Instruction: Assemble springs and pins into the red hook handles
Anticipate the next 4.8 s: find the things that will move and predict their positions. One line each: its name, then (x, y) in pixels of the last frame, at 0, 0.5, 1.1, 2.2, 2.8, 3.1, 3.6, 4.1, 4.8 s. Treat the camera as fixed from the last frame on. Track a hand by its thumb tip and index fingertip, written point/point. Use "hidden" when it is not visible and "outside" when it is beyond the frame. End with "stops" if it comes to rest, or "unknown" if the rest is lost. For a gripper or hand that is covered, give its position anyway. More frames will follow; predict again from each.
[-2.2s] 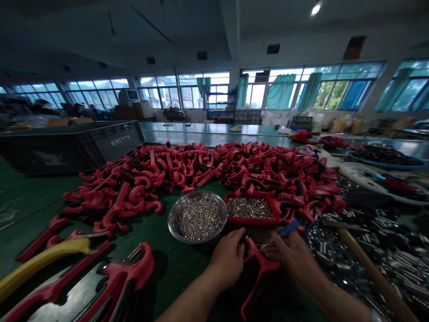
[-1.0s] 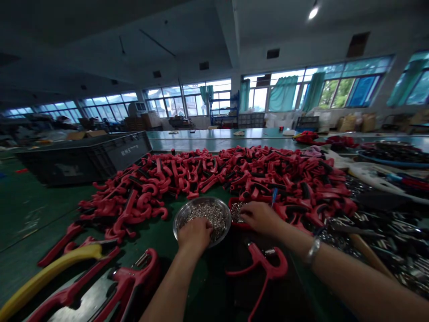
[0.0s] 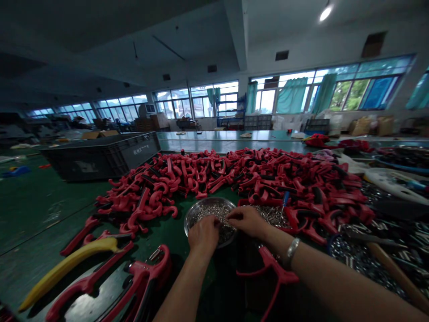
red hook handle: (275, 269) (282, 274) (284, 276) (283, 277) (283, 280) (283, 280) (283, 280) (279, 277) (279, 277)
left hand: (219, 223)/(219, 224) (265, 250)/(265, 250) (271, 258)/(269, 258) (272, 259)/(271, 259) (283, 253)/(277, 260) (276, 243)/(273, 262) (276, 251)/(271, 256) (263, 255)/(262, 256) (266, 258)/(264, 256)
right hand: (226, 220)/(227, 219) (286, 243)/(278, 242) (292, 248)/(289, 251) (291, 253)/(290, 259) (287, 253)/(279, 251) (278, 254)/(274, 256) (288, 267)/(282, 265) (290, 275)/(288, 278) (286, 267)/(279, 266)

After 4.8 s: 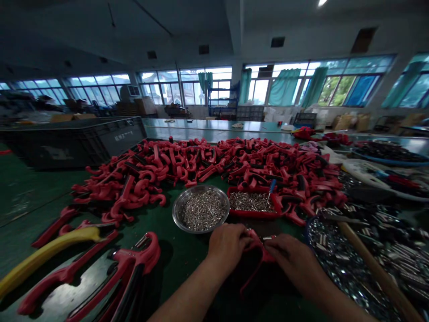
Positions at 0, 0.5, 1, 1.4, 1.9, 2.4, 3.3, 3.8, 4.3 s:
left hand: (251, 239)/(250, 238) (246, 241)/(247, 240) (248, 236)/(253, 230) (257, 240)/(260, 234) (258, 237)/(261, 235) (259, 235)/(257, 233) (254, 236)/(255, 234) (260, 225)/(260, 224) (259, 225)/(258, 224)
right hand: (269, 246)/(263, 245) (265, 244)/(261, 245) (270, 248)/(261, 245) (282, 262)/(262, 247) (280, 276)/(267, 250) (281, 276)/(269, 250) (284, 278)/(271, 250) (290, 269)/(278, 249) (291, 271)/(277, 250)

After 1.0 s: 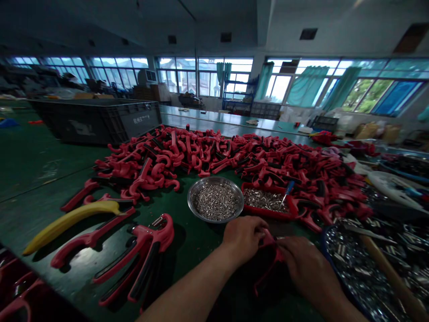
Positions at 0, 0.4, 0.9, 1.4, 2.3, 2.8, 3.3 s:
red hook handle: (273, 251) (276, 250) (281, 256) (283, 255) (282, 256) (285, 256) (286, 256)
left hand: (264, 234)/(270, 228) (274, 239)/(277, 234) (274, 236)/(277, 235) (276, 235)/(272, 232) (270, 235)/(269, 232) (276, 225)/(275, 224) (274, 225)/(272, 224)
right hand: (286, 249)/(275, 245) (298, 266)/(276, 247) (295, 279)/(283, 251) (296, 279)/(284, 251) (298, 281)/(286, 252) (307, 274)/(295, 252) (308, 276)/(293, 253)

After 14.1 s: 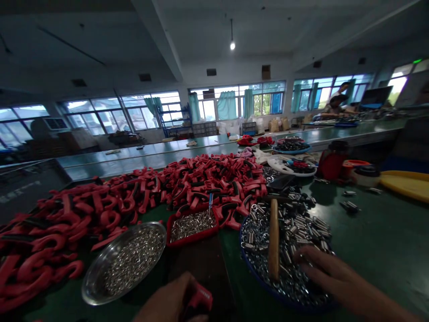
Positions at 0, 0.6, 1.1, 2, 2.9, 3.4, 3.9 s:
red hook handle: (200, 299) (257, 271) (244, 269) (215, 264) (213, 301) (204, 292) (204, 295)
metal spring: hidden hidden hidden (244, 263) (229, 262) (233, 268) (228, 284)
left hand: outside/(200, 293) (255, 281)/(258, 276) unknown
right hand: (302, 265)/(295, 263) (267, 235)/(259, 221) (294, 251)/(288, 244) (250, 270)/(245, 260) (224, 262)/(230, 243) (227, 273)/(231, 262) (226, 285)/(230, 284)

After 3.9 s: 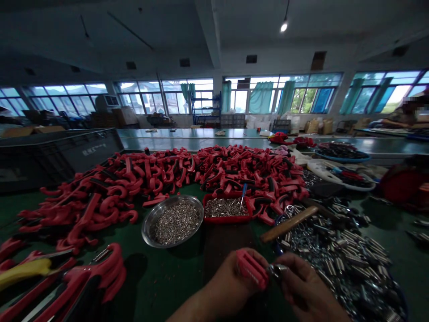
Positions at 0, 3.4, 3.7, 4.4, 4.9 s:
red hook handle: (252, 270) (277, 252) (276, 250) (257, 245) (248, 253)
metal spring: (278, 269) hidden hidden (291, 261) (277, 259)
left hand: (270, 281)/(266, 270) (264, 250)/(273, 246) (270, 251)/(274, 250) (275, 255)/(270, 249) (274, 264)/(268, 258)
right hand: (278, 270)/(277, 270) (342, 184)/(341, 188) (361, 228)/(352, 218) (294, 254)/(290, 245) (279, 251)/(277, 245)

